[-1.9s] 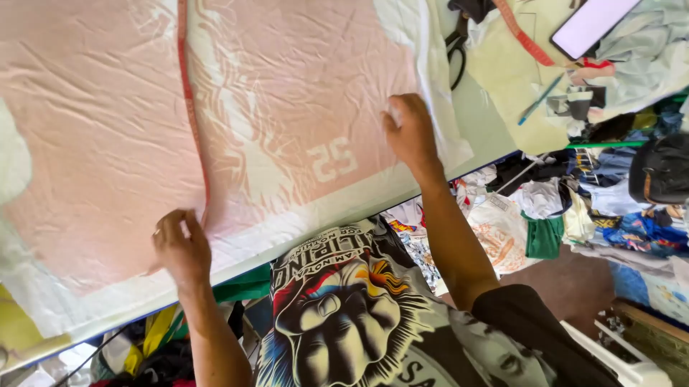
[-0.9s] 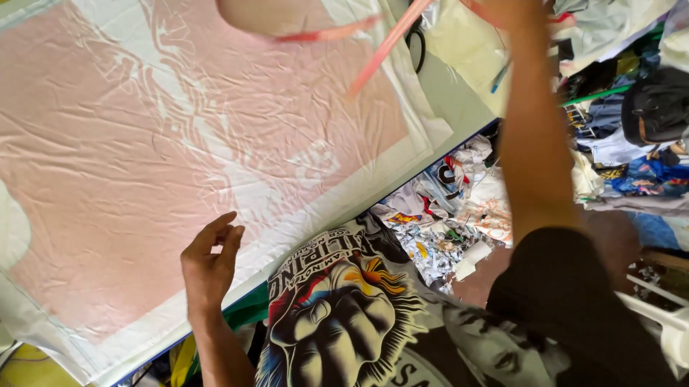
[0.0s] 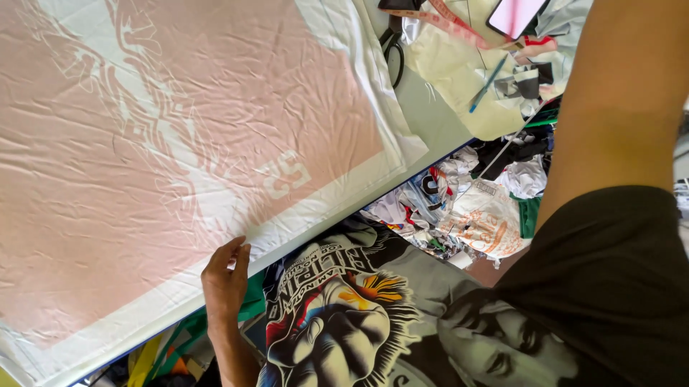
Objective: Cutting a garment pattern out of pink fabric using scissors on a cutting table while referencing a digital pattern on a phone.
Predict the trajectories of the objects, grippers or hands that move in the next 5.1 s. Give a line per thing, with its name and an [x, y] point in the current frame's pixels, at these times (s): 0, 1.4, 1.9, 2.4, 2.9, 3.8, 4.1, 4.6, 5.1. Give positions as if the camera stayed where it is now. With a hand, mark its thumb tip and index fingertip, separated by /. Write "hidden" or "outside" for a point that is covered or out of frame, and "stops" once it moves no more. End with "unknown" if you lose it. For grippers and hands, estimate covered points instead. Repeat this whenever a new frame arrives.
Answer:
large black scissors: [392, 45] [429, 122] [410, 236] [417, 243] [401, 215] [414, 227] [414, 227] [398, 212] [396, 204]
left hand: [247, 250]/[243, 239] [327, 203]/[323, 182] [358, 186]/[349, 154] [361, 158]/[346, 118] [362, 159]/[345, 118] [378, 181]/[375, 183] [381, 184]/[376, 182] [359, 166]/[344, 129] [358, 165]/[343, 129]
right hand: [405, 49]/[396, 50] [446, 153]/[448, 140] [423, 280]/[425, 266] [437, 288]/[431, 272] [411, 258]/[412, 254] [430, 277]/[428, 271] [429, 276]/[428, 271] [405, 255]/[410, 255] [399, 244]/[411, 247]

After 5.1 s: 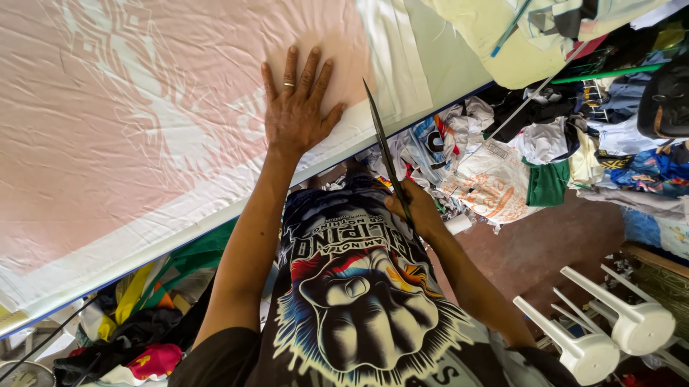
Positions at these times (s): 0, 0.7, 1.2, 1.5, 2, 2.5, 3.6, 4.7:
large black scissors: [385, 153] [370, 112] [361, 86] [358, 64] [357, 61] [366, 61] [406, 11] [416, 42]
left hand: [346, 103]/[331, 58] [343, 103]/[327, 57] [341, 102]/[326, 55] [340, 102]/[325, 55] [341, 104]/[325, 56] [343, 103]/[327, 59] [350, 43]/[332, 6] [351, 47]/[330, 14]
right hand: [383, 197]/[398, 202] [360, 153]/[381, 168] [355, 118]/[373, 143] [352, 99]/[371, 127] [349, 95]/[370, 119] [359, 94]/[378, 115] [431, 64]/[447, 46] outside

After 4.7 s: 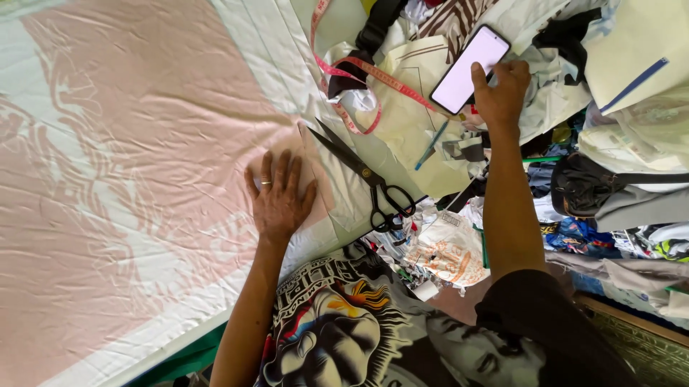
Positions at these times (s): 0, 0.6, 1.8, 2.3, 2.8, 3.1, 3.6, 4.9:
right hand: [477, 65]/[488, 69] [498, 80]/[493, 57] [501, 80]/[488, 50] [505, 83]/[491, 57] [459, 95]/[493, 75] [496, 77]/[502, 69] [500, 80]/[510, 78] [399, 207]/[404, 189]

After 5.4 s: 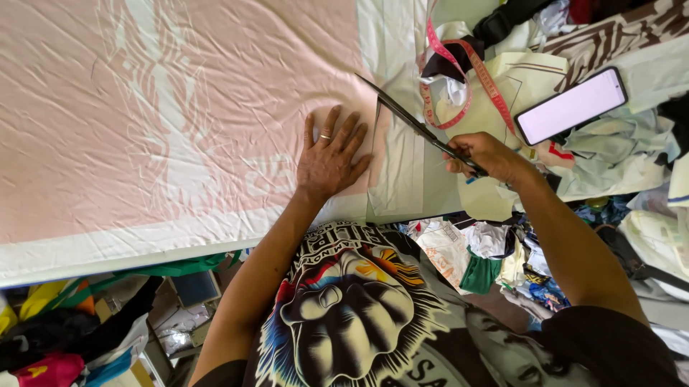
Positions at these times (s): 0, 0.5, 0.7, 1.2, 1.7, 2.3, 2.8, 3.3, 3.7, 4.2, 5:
large black scissors: [426, 132] [418, 124] [417, 123] [402, 127] [377, 125] [352, 99] [344, 75] [338, 41] [332, 19] outside outside
left hand: [370, 155]/[366, 126] [371, 154]/[366, 125] [370, 153]/[366, 125] [370, 154]/[365, 125] [370, 149]/[360, 116] [316, 100]/[301, 66] stops
right hand: [442, 169]/[449, 163] [437, 165]/[451, 152] [435, 163]/[455, 152] [413, 168]/[432, 161] [376, 167]/[392, 174] [344, 136]/[360, 154] [331, 103]/[346, 129] [323, 58]/[341, 88] [314, 31]/[334, 68] outside/[329, 24] outside/[351, 7]

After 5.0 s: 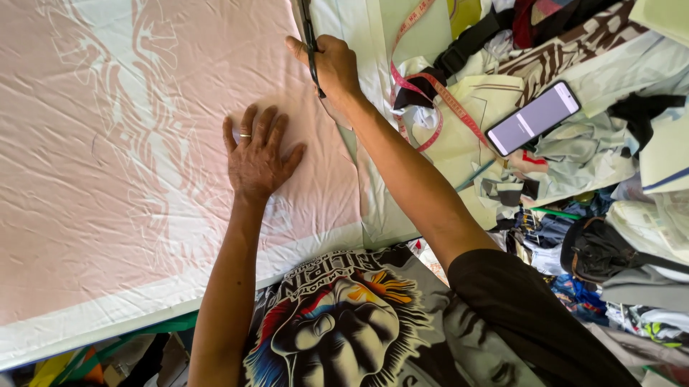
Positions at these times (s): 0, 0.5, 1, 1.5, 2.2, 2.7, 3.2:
large black scissors: [309, 30] [337, 52] [654, 306] [611, 282] [446, 173] [435, 166] [435, 166]
white and pink fabric offcut strip: [371, 86] [352, 107] [512, 275] [534, 309] hidden hidden hidden
left hand: [303, 144]/[282, 115] [299, 157]/[281, 123] [307, 244]/[303, 224] [293, 261]/[292, 248] [292, 257]/[290, 249] [275, 256]/[269, 252] [280, 254]/[270, 249]
right hand: [287, 39]/[324, 61] [360, 122]/[365, 107] [589, 295]/[617, 317] [564, 323]/[579, 326] [426, 218]/[441, 223] [509, 169]/[503, 171] [527, 132]/[538, 145]

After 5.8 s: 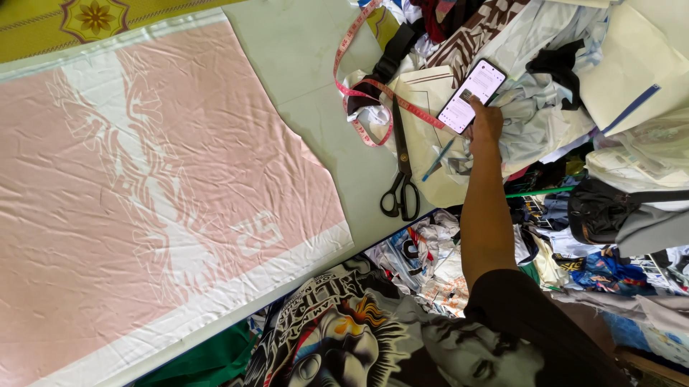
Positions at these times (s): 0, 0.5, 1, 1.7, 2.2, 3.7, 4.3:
large black scissors: [403, 159] [403, 159] [404, 157] [418, 168] [420, 223] [403, 212] [388, 219]
right hand: [468, 96]/[468, 110] [476, 107]/[477, 118] [383, 209]/[388, 195] [432, 221]/[438, 193] [458, 233]/[455, 230] [436, 224]/[435, 204] [420, 228]/[421, 210]

